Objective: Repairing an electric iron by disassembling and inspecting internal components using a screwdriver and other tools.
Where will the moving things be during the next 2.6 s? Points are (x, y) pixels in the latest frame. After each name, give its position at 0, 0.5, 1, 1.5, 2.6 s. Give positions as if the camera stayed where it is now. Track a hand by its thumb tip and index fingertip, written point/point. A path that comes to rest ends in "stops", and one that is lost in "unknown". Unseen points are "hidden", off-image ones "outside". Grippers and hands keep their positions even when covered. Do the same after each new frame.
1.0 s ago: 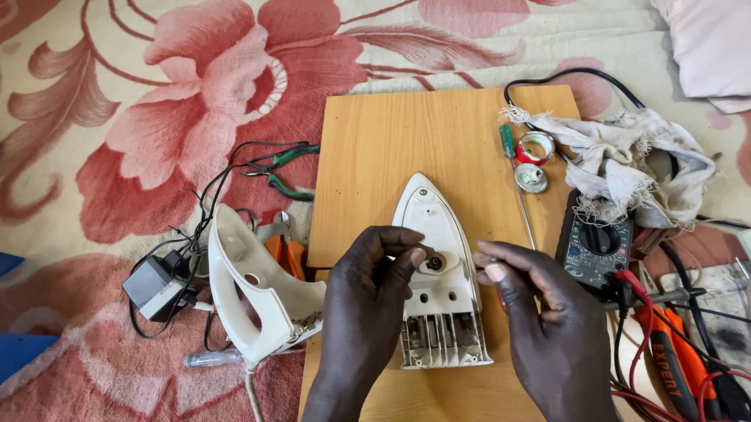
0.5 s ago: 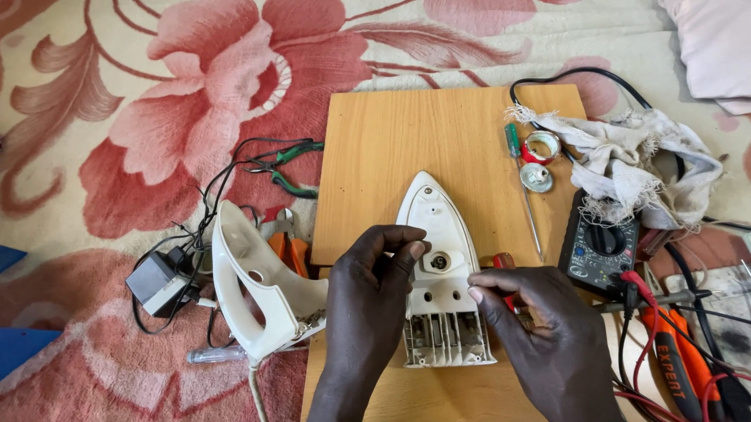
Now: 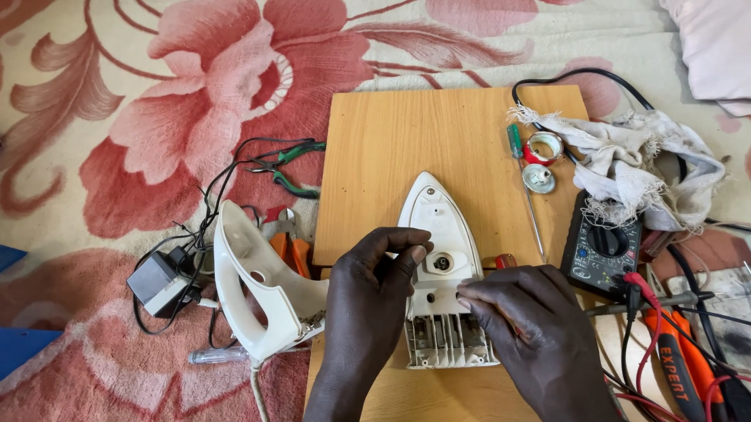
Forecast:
white iron base: (444, 271) (444, 271) (444, 271) (444, 271) (443, 250)
red-handled screwdriver: (506, 263) (506, 263) (506, 263) (506, 263) (584, 197)
left hand: (420, 249)/(427, 239) (421, 249)/(426, 242) (421, 249)/(425, 243) (430, 252)/(429, 247) (443, 254)/(441, 254)
right hand: (470, 298)/(461, 290) (469, 305)/(460, 294) (496, 286)/(489, 272) (500, 295)/(492, 288) (551, 242)/(573, 201)

